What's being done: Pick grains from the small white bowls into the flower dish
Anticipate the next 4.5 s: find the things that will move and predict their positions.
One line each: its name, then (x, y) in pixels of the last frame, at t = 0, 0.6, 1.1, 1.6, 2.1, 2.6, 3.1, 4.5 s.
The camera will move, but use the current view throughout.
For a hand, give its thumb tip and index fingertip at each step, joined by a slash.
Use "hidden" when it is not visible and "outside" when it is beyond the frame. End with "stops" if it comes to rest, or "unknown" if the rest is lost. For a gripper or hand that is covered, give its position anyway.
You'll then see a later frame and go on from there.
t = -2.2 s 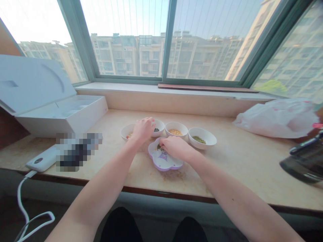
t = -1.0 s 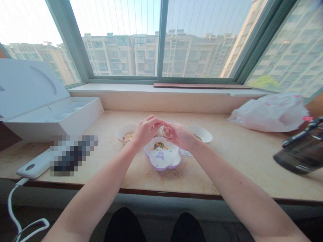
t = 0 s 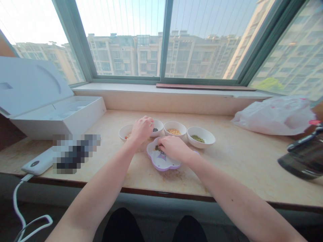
left hand: (151, 124)/(153, 126) (153, 125)/(155, 127) (158, 129)/(160, 132) (156, 144)/(155, 150) (158, 145)/(156, 150) (158, 133)/(157, 136) (160, 132)/(160, 134) (165, 142)/(166, 146)
right hand: (161, 146)/(161, 151) (160, 149)/(161, 151) (163, 140)/(163, 144) (181, 125)/(179, 125) (172, 132)/(170, 135) (163, 142)/(167, 141) (168, 141)/(168, 143) (175, 118)/(175, 121)

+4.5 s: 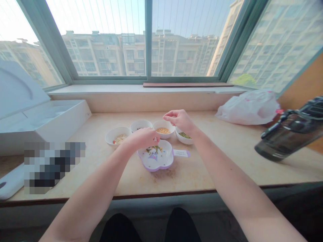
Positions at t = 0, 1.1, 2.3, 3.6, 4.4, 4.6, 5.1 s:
left hand: (155, 142)/(156, 146) (160, 144)/(159, 144) (161, 130)/(158, 135) (158, 143)/(157, 145) (162, 124)/(162, 127) (162, 122)/(163, 126) (160, 125)/(161, 124)
right hand: (162, 117)/(163, 120) (166, 130)/(165, 133) (161, 131)/(162, 136) (166, 131)/(166, 134) (164, 151)/(166, 156) (164, 150)/(165, 155) (163, 151)/(161, 151)

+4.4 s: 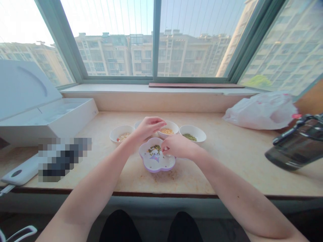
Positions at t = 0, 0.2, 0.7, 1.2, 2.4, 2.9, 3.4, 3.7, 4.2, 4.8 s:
left hand: (165, 124)/(166, 127) (165, 122)/(167, 126) (164, 125)/(164, 124) (159, 128)/(160, 130) (160, 148)/(161, 152) (159, 148)/(158, 152) (160, 144)/(159, 148) (158, 125)/(150, 127) (160, 124)/(153, 125) (166, 127)/(157, 129)
right hand: (167, 152)/(168, 157) (167, 151)/(168, 156) (166, 152)/(164, 151) (170, 144)/(165, 143) (172, 124)/(169, 121) (171, 124)/(168, 124) (166, 138)/(166, 141) (166, 149)/(166, 154) (167, 149)/(167, 154) (162, 129)/(166, 127)

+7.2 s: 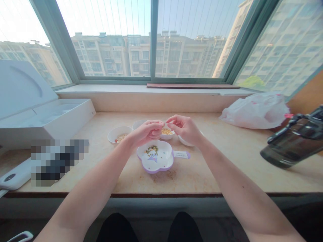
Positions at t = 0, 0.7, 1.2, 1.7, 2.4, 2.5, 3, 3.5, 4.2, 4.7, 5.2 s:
small green mung bean: (164, 124) (166, 124) (173, 117) (188, 124) hidden hidden hidden hidden hidden hidden hidden
left hand: (165, 128)/(161, 130) (168, 125)/(165, 128) (167, 134)/(164, 137) (162, 160)/(162, 159) (172, 127)/(161, 133) (171, 124)/(162, 131) (170, 124)/(166, 128) (159, 148)/(157, 147) (156, 156)/(156, 156) (166, 141)/(162, 145) (168, 127)/(161, 131)
right hand: (167, 125)/(166, 125) (164, 126)/(164, 127) (174, 118)/(172, 120) (190, 127)/(187, 128) (175, 119)/(175, 122) (171, 120)/(170, 121) (164, 125)/(164, 127) (174, 125)/(176, 127) (183, 132)/(185, 134) (177, 129)/(178, 131) (162, 132)/(161, 127)

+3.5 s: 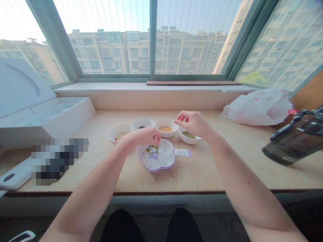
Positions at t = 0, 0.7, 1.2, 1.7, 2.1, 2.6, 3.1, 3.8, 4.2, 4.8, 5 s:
left hand: (159, 146)/(158, 145) (157, 155)/(157, 154) (167, 139)/(162, 143) (169, 125)/(162, 129) (168, 126)/(163, 130) (155, 148)/(157, 152) (157, 147)/(158, 152) (157, 145)/(161, 148) (163, 135)/(163, 135) (158, 130)/(162, 132) (156, 130)/(160, 131)
right hand: (175, 122)/(177, 124) (183, 130)/(186, 131) (178, 127)/(179, 129) (163, 130)/(162, 125) (165, 124)/(165, 126) (183, 123)/(185, 124) (188, 128)/(189, 130) (185, 128)/(190, 133) (174, 121)/(174, 125) (168, 124)/(168, 127) (166, 128)/(164, 132)

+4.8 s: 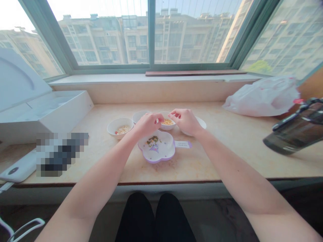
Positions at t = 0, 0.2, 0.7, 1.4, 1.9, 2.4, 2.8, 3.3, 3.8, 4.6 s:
left hand: (158, 123)/(162, 125) (156, 122)/(160, 124) (154, 127)/(156, 130) (156, 127)/(159, 130) (155, 126)/(159, 128) (156, 121)/(159, 123) (149, 115)/(154, 115) (143, 139)/(149, 137) (179, 238)/(185, 227) (159, 144)/(159, 147)
right hand: (169, 116)/(168, 120) (166, 120)/(164, 124) (163, 140)/(162, 145) (161, 137)/(158, 143) (153, 144)/(153, 146) (158, 130)/(159, 133) (179, 115)/(178, 120) (184, 117)/(181, 117) (202, 111)/(199, 118) (177, 121)/(176, 121)

